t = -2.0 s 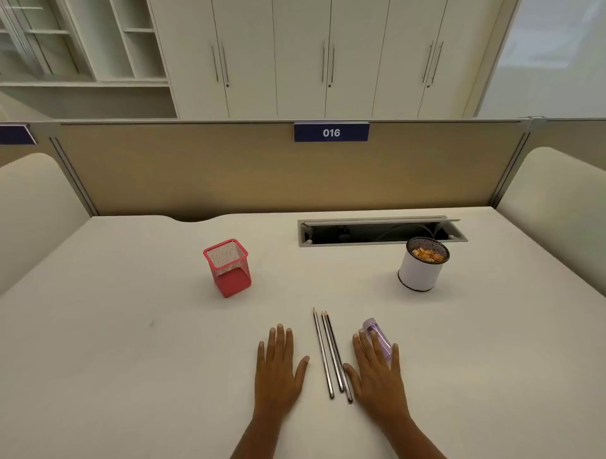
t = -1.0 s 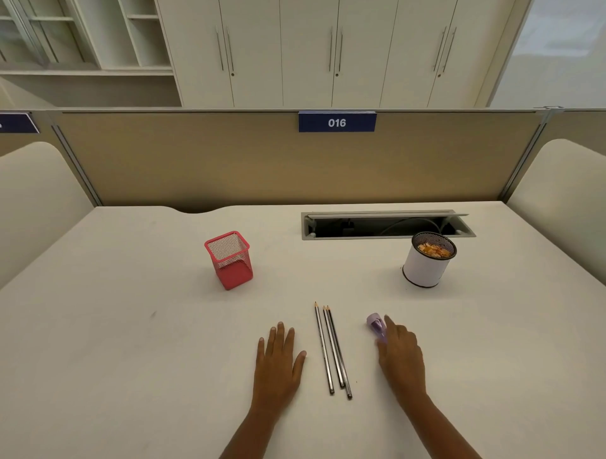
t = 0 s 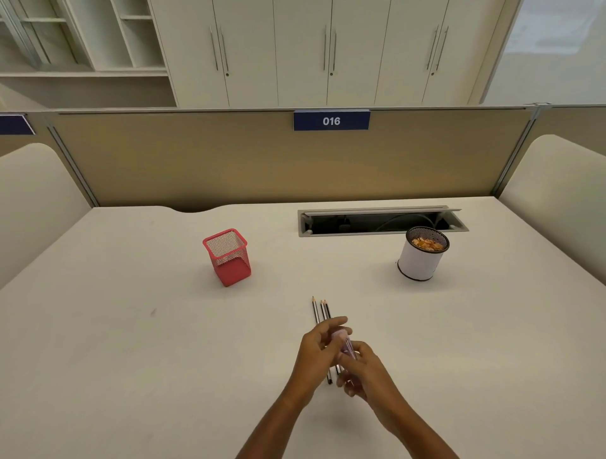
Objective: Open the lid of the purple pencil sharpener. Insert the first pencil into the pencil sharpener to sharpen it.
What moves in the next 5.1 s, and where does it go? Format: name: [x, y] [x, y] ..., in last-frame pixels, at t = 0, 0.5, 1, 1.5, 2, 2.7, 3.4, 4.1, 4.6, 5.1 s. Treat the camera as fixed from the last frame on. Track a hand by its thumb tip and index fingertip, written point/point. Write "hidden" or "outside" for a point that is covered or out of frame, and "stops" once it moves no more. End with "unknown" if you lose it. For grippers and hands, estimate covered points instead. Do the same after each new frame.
purple pencil sharpener: [347, 347] [338, 343] [338, 343] [326, 339] [300, 339] [293, 336] [303, 346] [307, 341] [304, 341] [311, 348]
black and silver pencil: [333, 341] [333, 341] [333, 341] [333, 341] [337, 345] [356, 334] [366, 349] [373, 343] [364, 356] [362, 365]
left hand: [343, 332]/[350, 320] [330, 324]/[338, 320] [325, 319]/[340, 323] [309, 312]/[340, 324] [306, 331]/[308, 326] [305, 341]/[300, 323] [311, 342]/[314, 333] [312, 339]/[313, 333] [310, 340]/[307, 326] [315, 361]/[314, 347]
right hand: [333, 349]/[331, 349] [330, 343]/[322, 351] [333, 339]/[326, 356] [325, 339]/[317, 348] [342, 348]/[347, 344] [364, 346]/[360, 351] [373, 379]/[364, 361] [360, 368]/[367, 360] [348, 359]/[348, 353] [353, 363]/[354, 372]

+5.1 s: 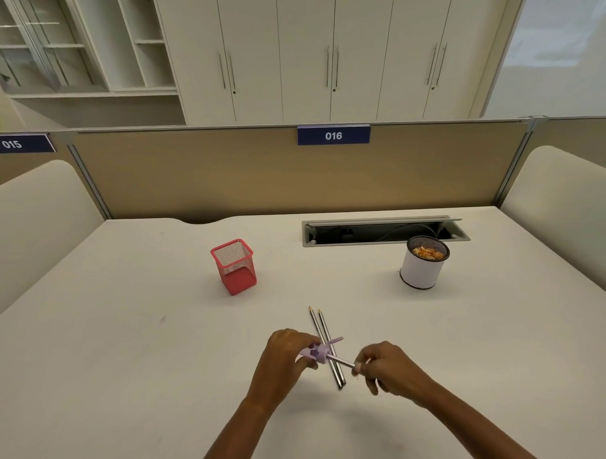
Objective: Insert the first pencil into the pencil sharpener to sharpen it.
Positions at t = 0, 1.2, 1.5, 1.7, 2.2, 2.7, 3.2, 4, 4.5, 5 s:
purple pencil sharpener: [314, 353] [317, 348] [322, 363] [321, 348] [307, 334] [312, 320] [315, 323] [312, 318] [314, 318] [315, 312]
black and silver pencil: [365, 370] [382, 354] [368, 380] [367, 373] [362, 362] [378, 353] [370, 356] [366, 355] [374, 368] [385, 345]
left hand: [319, 367]/[317, 353] [325, 348]/[324, 331] [328, 378]/[330, 362] [331, 357]/[332, 340] [285, 317]/[295, 316] [291, 305]/[304, 303] [293, 309]/[305, 303] [291, 304]/[301, 299] [293, 302]/[304, 298] [295, 301]/[304, 296]
right hand: [355, 368]/[356, 376] [351, 372]/[353, 362] [352, 372]/[348, 388] [349, 363]/[346, 380] [347, 360]/[343, 355] [354, 343]/[351, 349] [349, 357]/[351, 351] [341, 346]/[334, 351] [345, 341]/[334, 354] [354, 343]/[356, 346]

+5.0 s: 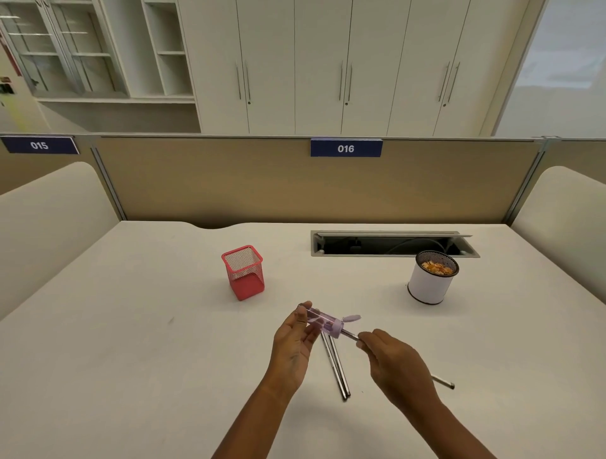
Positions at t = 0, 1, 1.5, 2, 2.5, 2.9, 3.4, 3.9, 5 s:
purple pencil sharpener: [323, 321] [310, 319] [298, 311] [303, 308] [306, 312] [313, 315] [317, 315] stops
black and silver pencil: [392, 358] [380, 352] [367, 333] [369, 349] [373, 340] [368, 376] [379, 359] [382, 360] [390, 357]
left hand: [304, 309]/[313, 305] [309, 314]/[312, 309] [297, 305]/[303, 304] [301, 306]/[306, 302] [305, 307]/[311, 304] [313, 314]/[318, 308] [318, 313]/[323, 309] stops
right hand: [361, 354]/[363, 357] [351, 345]/[357, 342] [373, 341]/[369, 336] [366, 345]/[359, 358] [369, 346]/[369, 352] [359, 369]/[355, 376] [366, 355]/[363, 371] [354, 351]/[360, 354] [359, 372]/[360, 357]

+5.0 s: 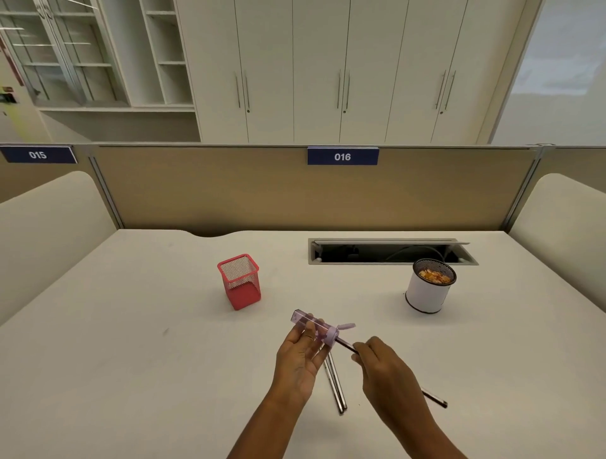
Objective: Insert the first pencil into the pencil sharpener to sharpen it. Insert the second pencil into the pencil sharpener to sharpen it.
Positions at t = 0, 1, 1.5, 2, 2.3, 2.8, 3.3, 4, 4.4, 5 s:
purple pencil sharpener: [314, 326] [324, 334] [320, 343] [324, 336] [325, 336] [323, 334] [330, 332] [285, 340] [287, 342] [301, 336]
black and silver pencil: [386, 369] [390, 393] [374, 394] [377, 392] [386, 402] [393, 374] [387, 394] [404, 397] [394, 364] [391, 369]
left hand: [315, 324]/[319, 318] [321, 333]/[328, 326] [320, 344]/[327, 339] [324, 337]/[330, 329] [326, 334]/[332, 330] [322, 334]/[323, 324] [327, 330]/[333, 323] [281, 336]/[293, 330] [283, 339]/[295, 335] [297, 333]/[311, 330]
right hand: [355, 384]/[356, 370] [352, 360]/[345, 374] [344, 371]/[331, 374] [354, 369]/[347, 384] [348, 364]/[350, 374] [350, 360]/[350, 354] [359, 355]/[356, 369] [365, 355]/[359, 367] [384, 358]/[363, 349] [360, 366]/[349, 347]

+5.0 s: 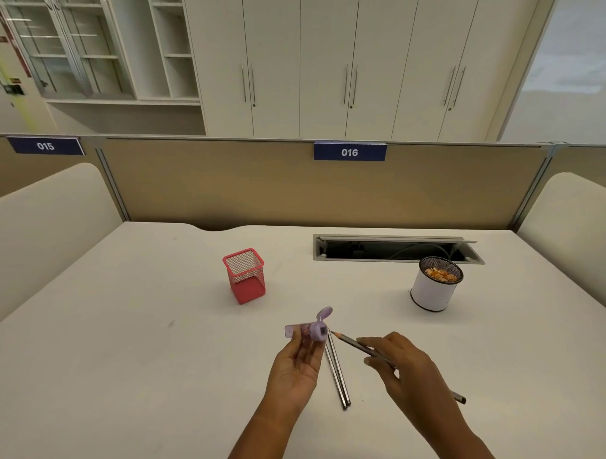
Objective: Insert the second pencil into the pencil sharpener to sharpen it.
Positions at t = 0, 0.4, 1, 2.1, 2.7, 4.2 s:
purple pencil sharpener: [307, 331] [310, 330] [317, 328] [312, 327] [320, 316] [325, 316]
black and silver pencil: [398, 366] [399, 359] [398, 354] [385, 367] [391, 372] [390, 372]
left hand: [302, 328]/[316, 326] [307, 326]/[320, 324] [314, 323]/[322, 319] [313, 324]/[317, 317] [319, 312]/[326, 305] [327, 314]/[333, 310]
right hand: [366, 362]/[355, 344] [367, 379]/[355, 352] [374, 375]/[358, 344] [365, 362]/[344, 342] [373, 365]/[362, 366] [357, 364]/[366, 365]

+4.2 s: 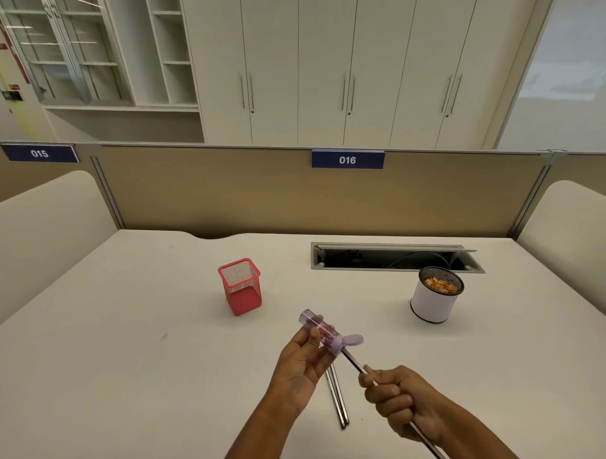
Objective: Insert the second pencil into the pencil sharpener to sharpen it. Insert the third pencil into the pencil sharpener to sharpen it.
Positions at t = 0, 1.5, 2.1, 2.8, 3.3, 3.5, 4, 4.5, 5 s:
purple pencil sharpener: [322, 331] [298, 353] [298, 356] [292, 355] [287, 363] [290, 361] [298, 356] [317, 331] [314, 329]
black and silver pencil: [390, 400] [385, 381] [387, 385] stops
black and silver pencil: [336, 381] [336, 381] [336, 381] [347, 381] [351, 380] [358, 389] [372, 379] [375, 388] [382, 364]
left hand: [324, 330]/[330, 325] [295, 351]/[311, 351] [295, 354]/[309, 355] [284, 355]/[299, 353] [284, 367]/[287, 363] [283, 363]/[288, 361] [294, 350]/[290, 339] [309, 324]/[309, 314] [306, 323]/[305, 316]
right hand: [355, 384]/[365, 385] [377, 365]/[384, 381] [373, 376]/[377, 363] [352, 388]/[348, 384] [354, 381]/[347, 383] [352, 382]/[342, 372] [369, 407]/[361, 385] [367, 377]/[361, 390] [374, 374]/[369, 380]

